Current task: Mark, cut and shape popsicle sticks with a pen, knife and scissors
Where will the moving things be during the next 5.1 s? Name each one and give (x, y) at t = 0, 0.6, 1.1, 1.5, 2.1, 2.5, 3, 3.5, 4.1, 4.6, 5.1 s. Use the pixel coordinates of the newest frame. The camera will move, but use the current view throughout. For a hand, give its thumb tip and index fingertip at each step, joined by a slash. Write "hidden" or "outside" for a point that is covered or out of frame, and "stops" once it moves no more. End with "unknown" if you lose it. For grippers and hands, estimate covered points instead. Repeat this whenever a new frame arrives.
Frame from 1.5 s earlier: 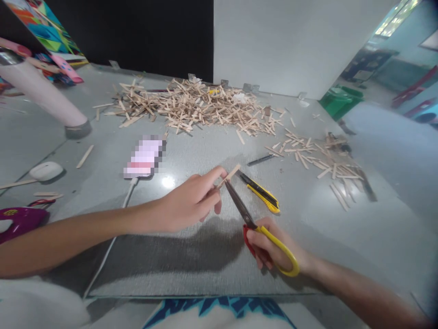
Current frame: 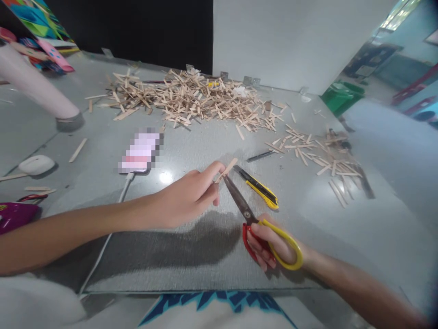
scissors with red and yellow handles: (252, 220) (253, 221) (251, 219) (253, 219) (252, 216) (251, 219) (250, 222) (249, 224) (255, 220) (253, 228) (252, 229)
notched wooden popsicle stick: (227, 170) (229, 170) (228, 171) (229, 173) (223, 165) (217, 177) (217, 181) (217, 181) (216, 173) (218, 181) (217, 183)
left hand: (217, 187)/(222, 185) (217, 185)/(225, 182) (217, 188)/(226, 184) (213, 180)/(229, 179) (218, 177)/(218, 174) (218, 165)/(213, 176) (220, 168)/(220, 177) (223, 170)/(221, 181) (224, 159)/(223, 175) (230, 168)/(227, 184) (230, 174)/(227, 190)
right hand: (248, 224)/(262, 253) (247, 222)/(265, 255) (241, 222)/(264, 252) (244, 220)/(269, 256) (244, 217)/(263, 248) (241, 223)/(263, 253) (239, 229)/(263, 257) (238, 235)/(264, 258) (257, 228)/(266, 256) (251, 232)/(263, 258) (242, 236)/(263, 257)

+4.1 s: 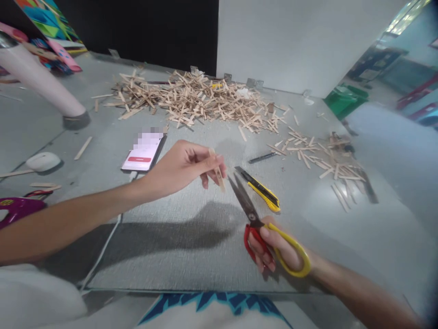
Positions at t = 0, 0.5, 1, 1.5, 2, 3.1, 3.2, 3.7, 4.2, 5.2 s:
scissors with red and yellow handles: (256, 222) (254, 229) (253, 231) (252, 230) (249, 229) stops
notched wooden popsicle stick: (218, 174) (220, 182) (219, 184) (218, 184) (218, 184) (217, 185) (217, 185) (217, 186) (215, 189) (212, 190)
left hand: (226, 160)/(226, 176) (233, 169)/(229, 185) (232, 175)/(229, 191) (231, 182)/(215, 202) (231, 183)/(215, 201) (228, 174)/(224, 189) (230, 174)/(224, 189) (229, 175)/(227, 189) (228, 179)/(226, 193) (228, 184)/(221, 200)
right hand: (258, 230)/(266, 259) (252, 234)/(263, 260) (243, 237)/(263, 260) (246, 234)/(273, 268) (241, 235)/(267, 264) (247, 227)/(262, 261) (245, 229)/(264, 262) (240, 234)/(263, 263) (242, 235)/(270, 269) (245, 232)/(265, 265)

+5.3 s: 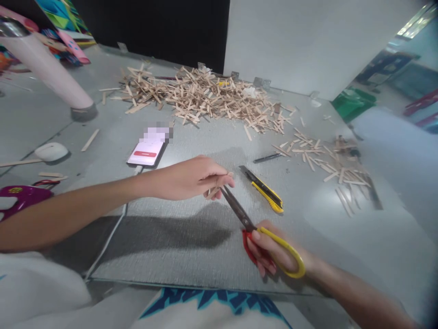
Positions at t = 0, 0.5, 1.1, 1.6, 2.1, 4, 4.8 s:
scissors with red and yellow handles: (250, 228) (253, 226) (254, 223) (253, 224) (257, 225) (262, 227) (260, 228)
notched wooden popsicle stick: (217, 187) (228, 178) (231, 176) (232, 184) (233, 179) (232, 172) (233, 176)
left hand: (236, 181)/(221, 198) (232, 196)/(239, 189) (225, 194)/(246, 181) (213, 184)/(241, 185) (224, 193)/(242, 191) (226, 171)/(239, 173) (226, 170)/(228, 171)
right hand: (249, 231)/(264, 263) (244, 233)/(267, 261) (248, 230)/(267, 259) (248, 231)/(269, 257) (256, 228)/(271, 261) (267, 236)/(267, 262) (265, 238)/(266, 262)

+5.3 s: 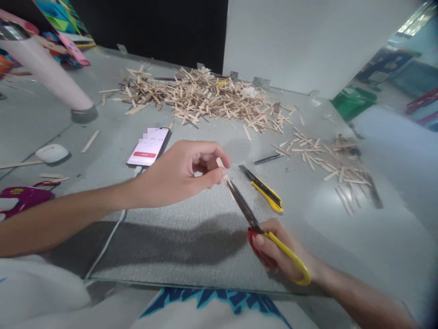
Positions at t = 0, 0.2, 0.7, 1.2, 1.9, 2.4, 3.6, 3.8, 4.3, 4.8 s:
notched wooden popsicle stick: (225, 175) (226, 180) (226, 181) (225, 177) (221, 184) (220, 184) (223, 175) (221, 172) (224, 178) (226, 181)
left hand: (226, 172)/(228, 173) (226, 172)/(230, 175) (227, 173)/(233, 174) (233, 172)/(245, 167) (231, 175)/(243, 177) (234, 176)/(239, 175) (232, 174)/(233, 169) (232, 163)/(226, 171) (236, 170)/(227, 179) (235, 176)/(228, 182)
right hand: (249, 237)/(264, 257) (247, 238)/(264, 259) (245, 238)/(265, 259) (255, 236)/(268, 267) (246, 240)/(267, 256) (254, 230)/(268, 259) (263, 230)/(265, 256) (262, 232)/(262, 258) (250, 238)/(262, 261) (250, 233)/(261, 262)

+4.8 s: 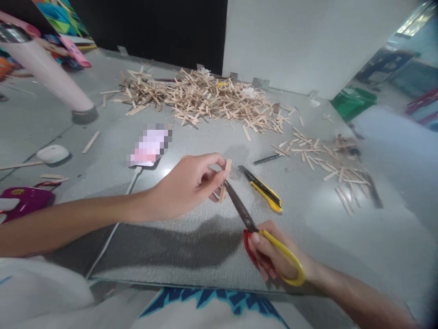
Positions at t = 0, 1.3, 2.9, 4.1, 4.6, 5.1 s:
scissors with red and yellow handles: (253, 228) (254, 226) (254, 220) (269, 207) stops
notched wooden popsicle stick: (225, 181) (224, 176) (223, 174) (189, 230) stops
left hand: (234, 176)/(227, 182) (237, 174)/(224, 175) (229, 173)/(219, 170) (246, 95)/(256, 98) (265, 120)/(277, 129) (256, 142)/(252, 143)
right hand: (249, 233)/(261, 261) (254, 235)/(262, 259) (240, 233)/(265, 244) (263, 122)/(268, 117) (260, 132)/(260, 120) (266, 120)/(237, 145)

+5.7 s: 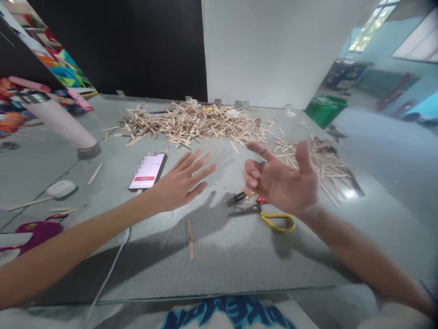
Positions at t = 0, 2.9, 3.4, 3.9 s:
left hand: (206, 183)/(219, 168) (293, 169)/(294, 162) (261, 164)/(268, 158) (221, 136)/(221, 136)

